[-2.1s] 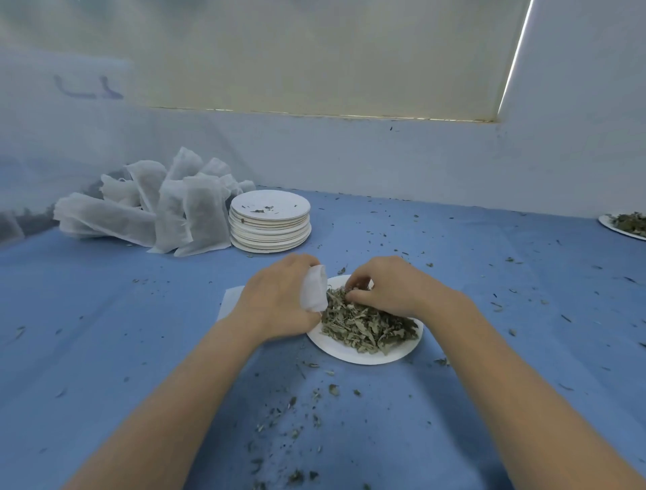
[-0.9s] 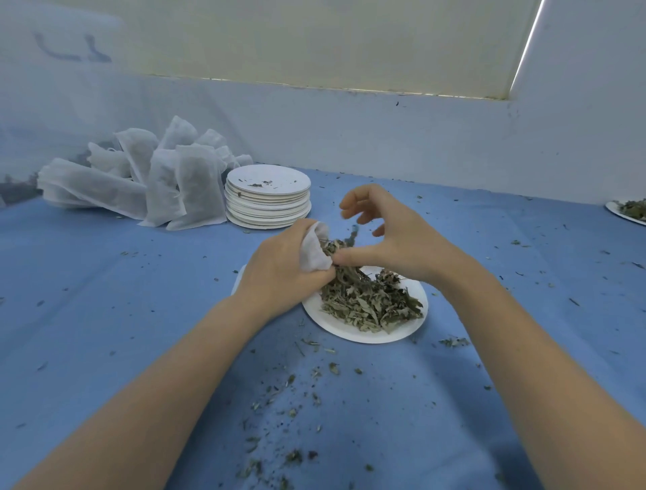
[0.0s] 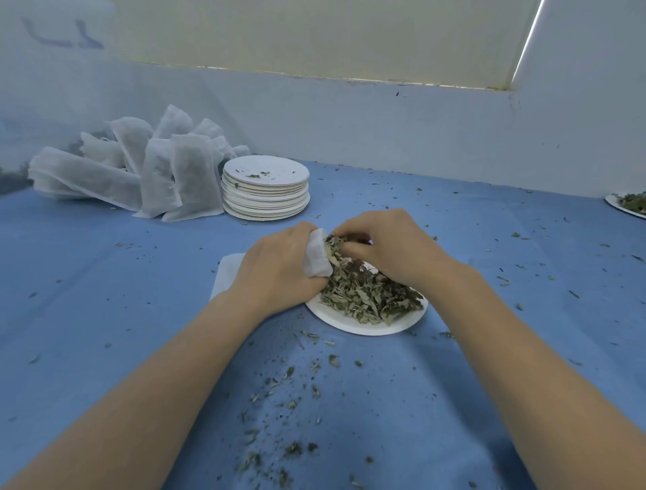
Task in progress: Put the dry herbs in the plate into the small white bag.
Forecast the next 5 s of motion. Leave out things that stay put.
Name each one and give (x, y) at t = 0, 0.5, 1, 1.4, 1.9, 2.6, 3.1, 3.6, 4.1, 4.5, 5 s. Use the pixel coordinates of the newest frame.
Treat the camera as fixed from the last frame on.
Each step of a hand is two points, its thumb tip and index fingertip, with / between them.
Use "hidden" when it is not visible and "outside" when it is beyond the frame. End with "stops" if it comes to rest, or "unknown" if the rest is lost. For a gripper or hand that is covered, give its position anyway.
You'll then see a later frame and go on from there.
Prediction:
small white bag: (316, 256) (316, 254) (322, 256) (319, 253) (324, 254) (294, 237) (299, 248) (319, 256) (317, 252) (317, 247) (309, 236)
left hand: (326, 270)/(318, 233) (326, 267)/(314, 240) (334, 268)/(330, 239) (332, 267)/(320, 247) (340, 269)/(335, 229) (300, 256)/(298, 212) (304, 271)/(306, 223) (329, 272)/(326, 227) (334, 265)/(327, 225) (334, 263)/(327, 229) (333, 250)/(324, 212)
right hand: (337, 244)/(323, 235) (334, 254)/(316, 236) (325, 250)/(320, 258) (333, 262)/(307, 254) (322, 256)/(314, 261) (332, 288)/(326, 253) (339, 273)/(332, 255) (327, 247)/(325, 240) (329, 246)/(323, 247) (327, 242)/(327, 221) (337, 237)/(328, 209)

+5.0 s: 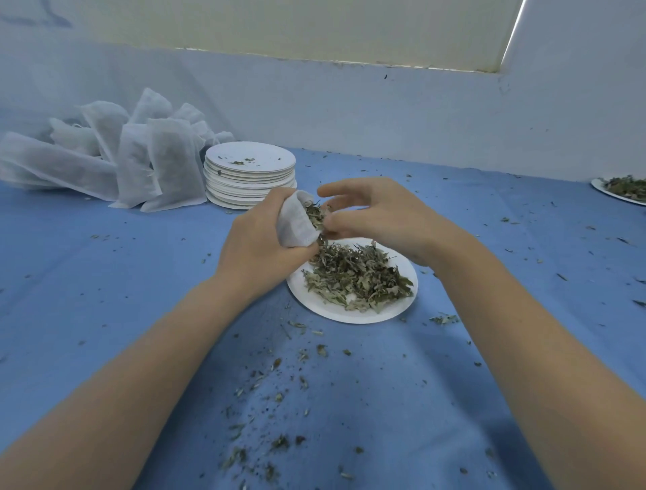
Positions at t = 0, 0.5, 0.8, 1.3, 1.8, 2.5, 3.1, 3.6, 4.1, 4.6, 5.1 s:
small white bag: (295, 223) (309, 234) (287, 218) (276, 214) (283, 224) (307, 233) (313, 239) (300, 238) (305, 240) (302, 231) (299, 229)
dry herbs: (355, 276) (355, 276) (355, 276) (347, 280) (334, 287) (363, 279) (363, 279) (349, 279) (356, 274) (359, 281) (359, 281)
left hand: (320, 238)/(310, 198) (323, 247)/(325, 209) (301, 233)/(288, 200) (284, 231)/(271, 206) (289, 240)/(279, 211) (324, 253)/(306, 222) (331, 252)/(320, 215) (307, 262)/(302, 212) (310, 262)/(306, 215) (322, 253)/(307, 219) (322, 244)/(309, 205)
right hand: (323, 223)/(314, 194) (312, 236)/(311, 252) (319, 198)/(304, 194) (310, 280)/(296, 235) (306, 258)/(301, 257) (308, 233)/(287, 225) (315, 234)/(298, 243) (341, 279)/(338, 253) (328, 222)/(320, 215) (306, 230)/(301, 205) (315, 226)/(313, 201)

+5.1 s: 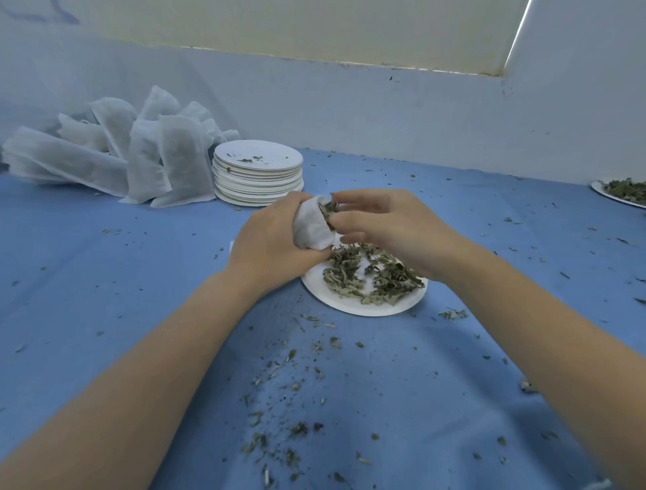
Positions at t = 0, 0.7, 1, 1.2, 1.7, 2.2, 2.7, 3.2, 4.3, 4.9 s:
small white bag: (311, 225) (333, 232) (321, 227) (320, 230) (322, 235) (328, 236) (329, 231) (329, 233) (306, 220) (305, 222)
dry herbs: (368, 275) (368, 275) (368, 275) (367, 268) (374, 248) (356, 257) (350, 274) (350, 274) (346, 274) (351, 278)
left hand: (334, 240)/(321, 201) (346, 253)/(338, 200) (327, 253)/(316, 204) (328, 254)/(315, 209) (323, 258)/(318, 211) (338, 255)/(329, 216) (344, 249)/(330, 212) (350, 247)/(332, 222) (303, 243)/(293, 211) (303, 246)/(292, 215)
right hand: (329, 222)/(325, 198) (333, 244)/(321, 242) (365, 253)/(371, 232) (366, 294)/(375, 263) (378, 237)/(365, 229) (332, 235)/(318, 215) (339, 225)/(315, 222) (330, 230)/(316, 229) (327, 245)/(333, 234) (344, 232)/(344, 235)

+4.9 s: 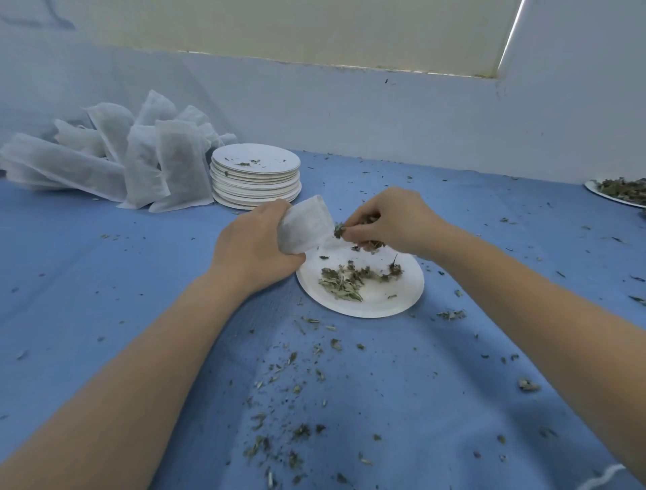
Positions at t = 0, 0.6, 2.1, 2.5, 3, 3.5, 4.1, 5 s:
small white bag: (304, 225) (316, 229) (314, 235) (304, 225) (319, 226) (316, 212) (298, 212) (304, 221)
left hand: (302, 249)/(291, 218) (316, 256)/(300, 234) (321, 258)/(315, 222) (320, 245)/(299, 228) (340, 244)/(314, 236) (331, 237)/(314, 209) (300, 233)/(292, 206) (306, 239)/(295, 215)
right hand: (342, 235)/(343, 237) (320, 215)/(325, 219) (325, 229)/(318, 228) (330, 232)/(302, 230) (313, 231)/(318, 242) (319, 207)/(315, 210) (319, 250)/(331, 249) (327, 299)/(309, 269)

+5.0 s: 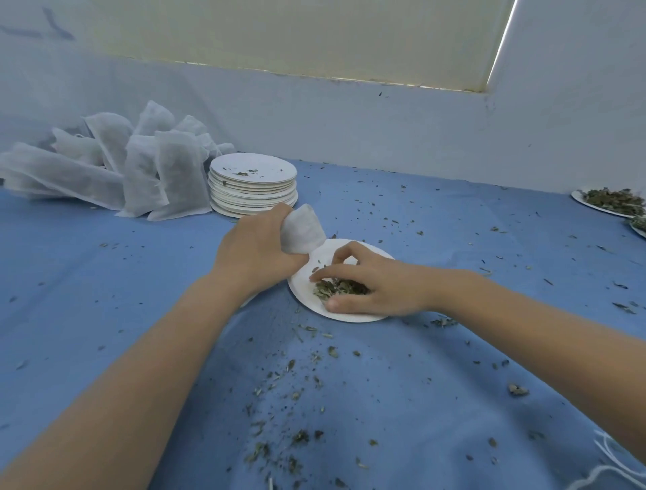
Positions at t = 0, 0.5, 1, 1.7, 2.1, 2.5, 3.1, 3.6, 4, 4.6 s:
small white bag: (301, 230) (299, 231) (300, 232) (297, 223) (295, 220) (297, 222) (284, 229) (194, 165) (182, 152) (189, 179)
white paper plate: (345, 280) (345, 280) (345, 280) (345, 280) (345, 280) (345, 280) (347, 280) (289, 189) (256, 156) (246, 152)
dry herbs: (339, 289) (341, 290) (340, 294) (316, 201) hidden hidden hidden hidden hidden hidden
left hand: (303, 248)/(293, 225) (302, 249)/(291, 231) (302, 249)/(292, 228) (317, 240)/(301, 213) (321, 235)/(306, 208) (327, 237)/(302, 223) (307, 254)/(283, 214) (212, 179)/(176, 163) (195, 165)/(150, 149) (209, 186)/(139, 173)
right hand: (324, 307)/(306, 278) (332, 304)/(308, 280) (340, 294)/(325, 291) (305, 213)/(284, 201) (302, 211)/(280, 210) (303, 223)/(286, 225) (338, 311)/(370, 232) (269, 228)/(325, 170) (234, 169)/(292, 146) (199, 177)/(253, 147)

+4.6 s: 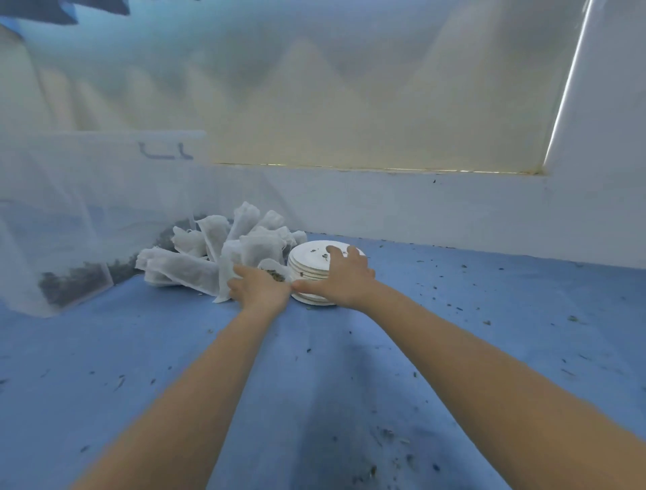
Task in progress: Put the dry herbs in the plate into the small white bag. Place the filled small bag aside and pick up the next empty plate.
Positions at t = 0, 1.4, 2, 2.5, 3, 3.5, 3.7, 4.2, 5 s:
small white bag: (274, 272) hidden hidden (274, 313) stops
paper plate of dry herbs: hidden hidden outside outside (444, 387) (439, 392) stops
left hand: (292, 283)/(240, 273) outside outside outside (393, 332)/(403, 329) (639, 444)/(635, 400) outside outside outside

